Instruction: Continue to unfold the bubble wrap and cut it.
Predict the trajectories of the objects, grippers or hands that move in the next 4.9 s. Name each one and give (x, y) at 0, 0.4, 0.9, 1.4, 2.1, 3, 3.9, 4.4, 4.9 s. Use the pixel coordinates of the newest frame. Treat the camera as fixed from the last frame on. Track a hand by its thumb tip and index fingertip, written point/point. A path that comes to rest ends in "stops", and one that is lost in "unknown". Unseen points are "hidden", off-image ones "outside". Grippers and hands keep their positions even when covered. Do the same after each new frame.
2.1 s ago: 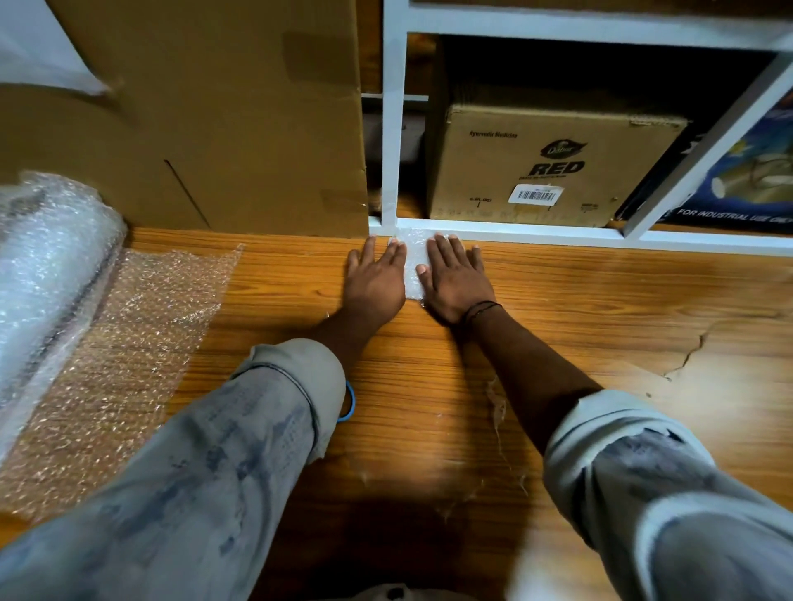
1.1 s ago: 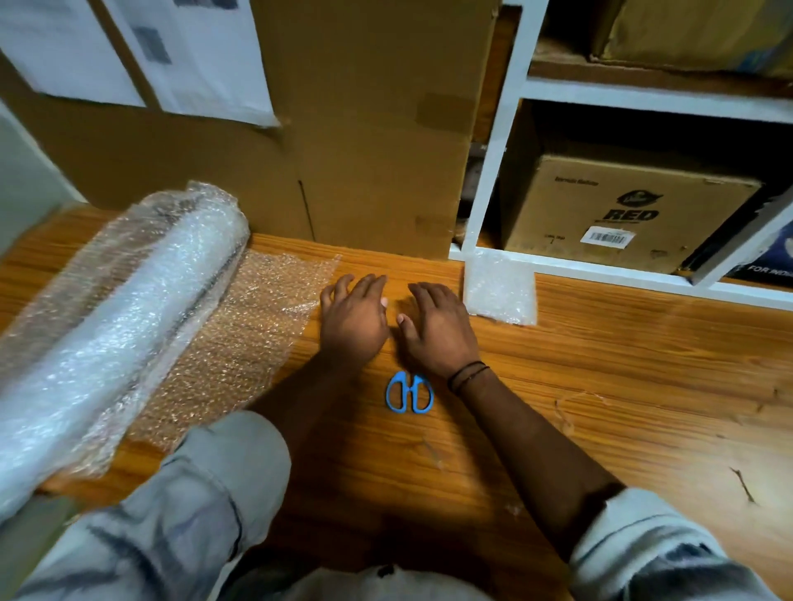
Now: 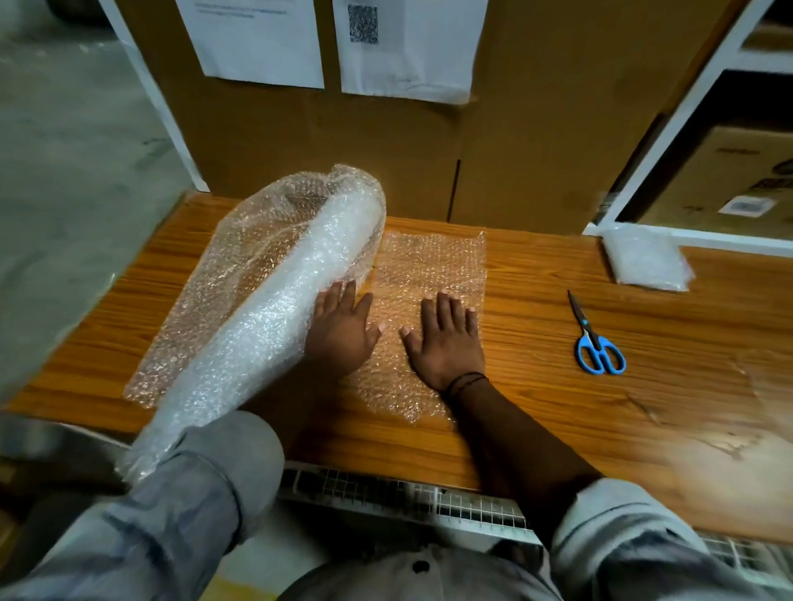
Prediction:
blue-handled scissors: (591, 340) (591, 340) (591, 340) (591, 340) (591, 340) (588, 338) (486, 474) (469, 461) (462, 446)
clear bubble wrap sheet: (421, 316) (447, 323) (454, 334) (457, 332) (458, 334) (465, 326) stops
left hand: (380, 324)/(366, 297) (402, 329)/(388, 297) (437, 348)/(426, 312) (445, 359)/(440, 323) (442, 376)/(446, 347) (444, 372)/(447, 346) (447, 402)/(441, 396) (445, 398)/(440, 393) (443, 396)/(438, 391)
right hand: (408, 327)/(432, 298) (434, 335)/(454, 303) (528, 331)/(537, 325) (498, 395)/(499, 379) (486, 408)/(488, 387) (591, 364)/(604, 358) (477, 484)/(471, 500) (461, 464)/(452, 483) (447, 442)/(449, 479)

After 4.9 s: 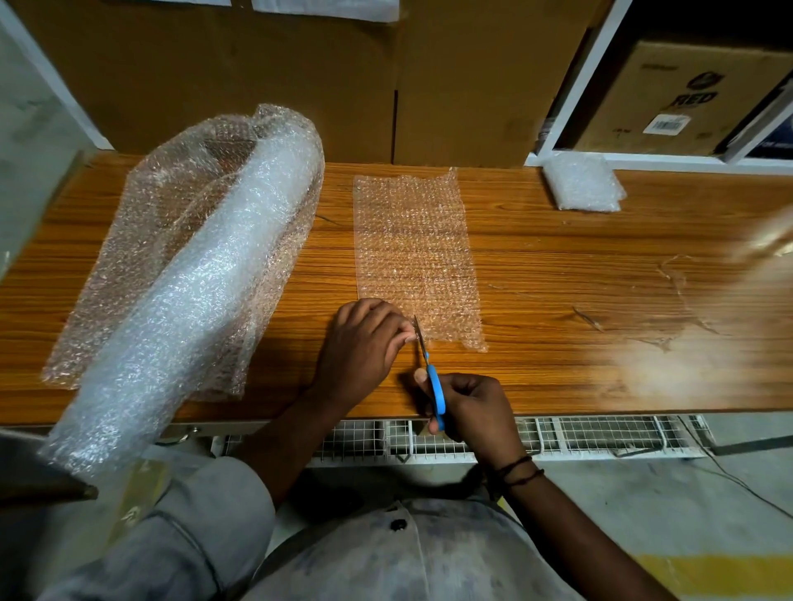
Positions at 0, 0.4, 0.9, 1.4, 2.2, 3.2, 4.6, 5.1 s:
blue-handled scissors: (431, 375) (429, 363) (427, 342) (428, 327) (420, 304) (411, 301) (409, 270) (415, 258)
clear bubble wrap sheet: (416, 260) (417, 261) (416, 261) (414, 258) (402, 253) (410, 265) stops
left hand: (408, 332)/(402, 328) (408, 332)/(403, 329) (401, 332)/(402, 328) (404, 335)/(401, 328) (406, 339)/(400, 339) (389, 291)/(389, 287) stops
right hand: (417, 371)/(423, 405) (415, 360)/(420, 390) (413, 340)/(421, 376) (411, 327)/(418, 356) (418, 309)/(427, 327) (405, 298)/(413, 327) (400, 265)/(411, 288) (401, 257)/(417, 277)

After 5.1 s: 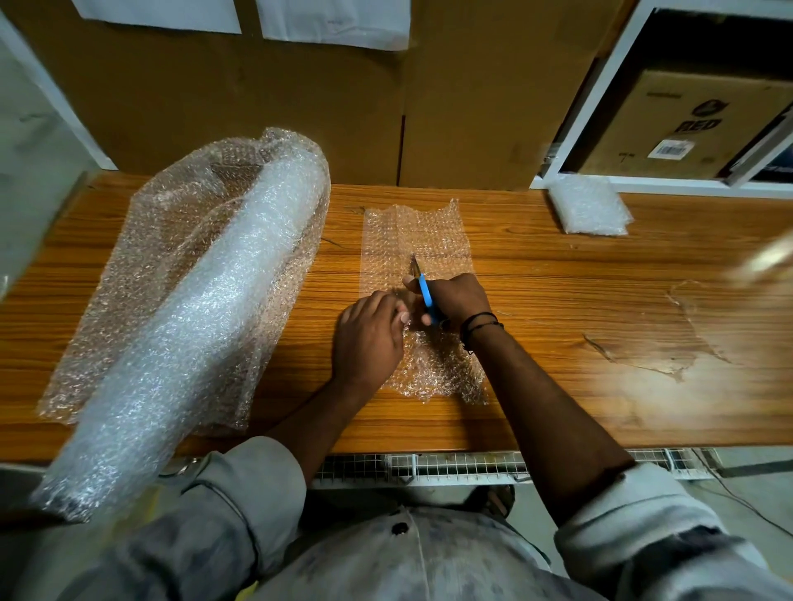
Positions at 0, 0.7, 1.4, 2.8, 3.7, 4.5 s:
blue-handled scissors: (424, 288) (428, 289) (419, 274) (415, 240) (413, 216) (481, 244)
clear bubble wrap sheet: (419, 295) (418, 303) (415, 306) (392, 315) stops
left hand: (395, 315)/(396, 308) (398, 267)/(400, 257) (393, 270)/(400, 258) (396, 266)/(397, 256) stops
right hand: (409, 283)/(424, 305) (416, 288)/(420, 309) (406, 265)/(413, 288) (402, 234)/(414, 256) (393, 217)/(408, 238) (477, 258)/(490, 254)

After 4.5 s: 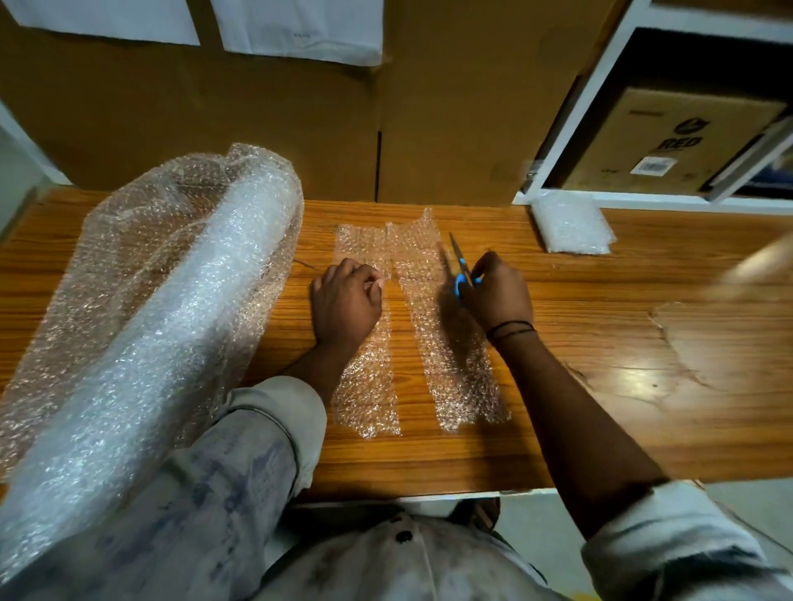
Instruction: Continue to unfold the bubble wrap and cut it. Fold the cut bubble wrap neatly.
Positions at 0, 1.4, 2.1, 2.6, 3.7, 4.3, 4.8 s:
blue-handled scissors: (463, 270) (526, 332) stops
clear bubble wrap sheet: (368, 341) (368, 300) stops
clear bubble wrap strip: (444, 328) (461, 369) (467, 328) (493, 308) (518, 259) (485, 256) (500, 253)
left hand: (373, 285)/(374, 280) (431, 365)/(433, 364) (421, 363)/(417, 334) (426, 338)/(425, 332) (449, 294)/(432, 255) (444, 315)/(433, 278) (443, 314)/(439, 269)
right hand: (460, 284)/(474, 279) (468, 379)/(467, 375) (471, 323)/(479, 321) (453, 373)/(456, 330) (484, 270)/(491, 244) (462, 322)/(465, 291) (480, 291)/(477, 291)

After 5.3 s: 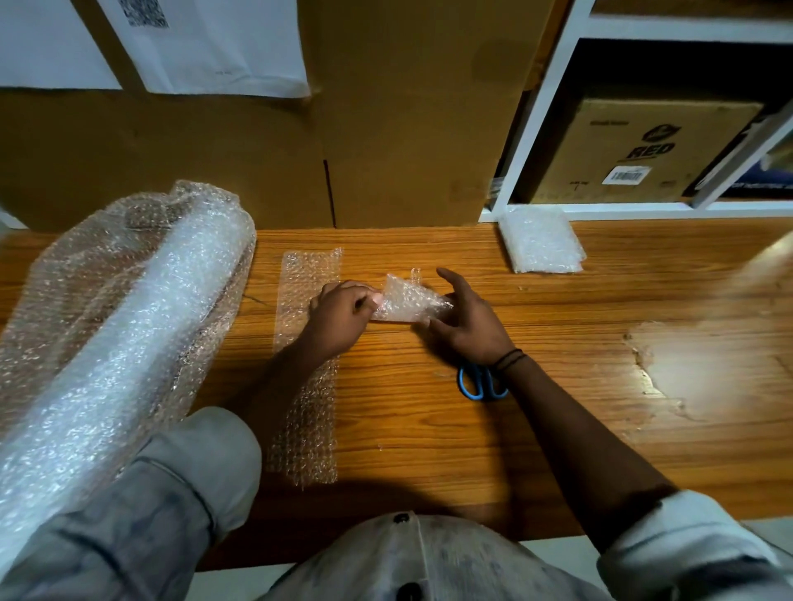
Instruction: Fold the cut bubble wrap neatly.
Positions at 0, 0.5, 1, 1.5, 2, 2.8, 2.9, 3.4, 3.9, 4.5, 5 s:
clear bubble wrap strip: (410, 301) (402, 280) (397, 281) (397, 283) (410, 274) (429, 268) (433, 274) (454, 285) (470, 275) (469, 274) (545, 238)
left hand: (379, 292)/(379, 309) (379, 289)/(369, 287) (387, 308)/(380, 273) (383, 296)/(396, 289) (397, 268)/(410, 255) (406, 244)/(409, 251) (419, 244)/(436, 250) (440, 246)/(456, 249) (459, 268)/(441, 268) (456, 271)/(421, 242) (528, 237)/(529, 213)
right hand: (422, 319)/(439, 268) (421, 277)/(443, 243) (413, 290)/(436, 252) (413, 277)/(434, 263) (412, 272)/(413, 278) (429, 278)/(453, 256) (430, 280)/(449, 261) (453, 283)/(460, 269) (471, 268)/(491, 252) (483, 278)/(506, 253) (556, 232)/(574, 204)

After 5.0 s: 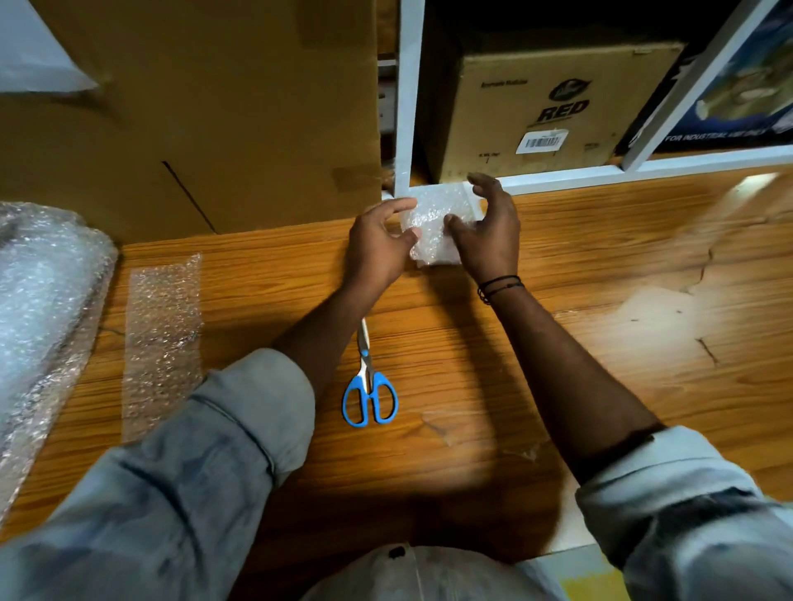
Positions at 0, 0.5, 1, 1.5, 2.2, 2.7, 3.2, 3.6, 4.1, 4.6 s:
clear bubble wrap sheet: (162, 353) (162, 353) (162, 353) (162, 353) (162, 353) (162, 353) (188, 384) (210, 383) (243, 366) (244, 354)
left hand: (418, 229)/(417, 200) (429, 214)/(421, 195) (433, 237)/(419, 206) (434, 240)/(422, 207) (383, 258)/(373, 238) (265, 326)/(256, 303) (156, 412)/(160, 383) (167, 422)/(176, 389) (187, 423)/(215, 405) (187, 432)/(215, 386)
right hand: (450, 220)/(469, 184) (469, 214)/(463, 198) (445, 233)/(456, 205) (446, 237)/(457, 209) (400, 283)/(404, 243) (292, 336)/(300, 294) (173, 409)/(183, 370) (199, 431)/(201, 398) (235, 412)/(227, 384) (241, 417)/(230, 394)

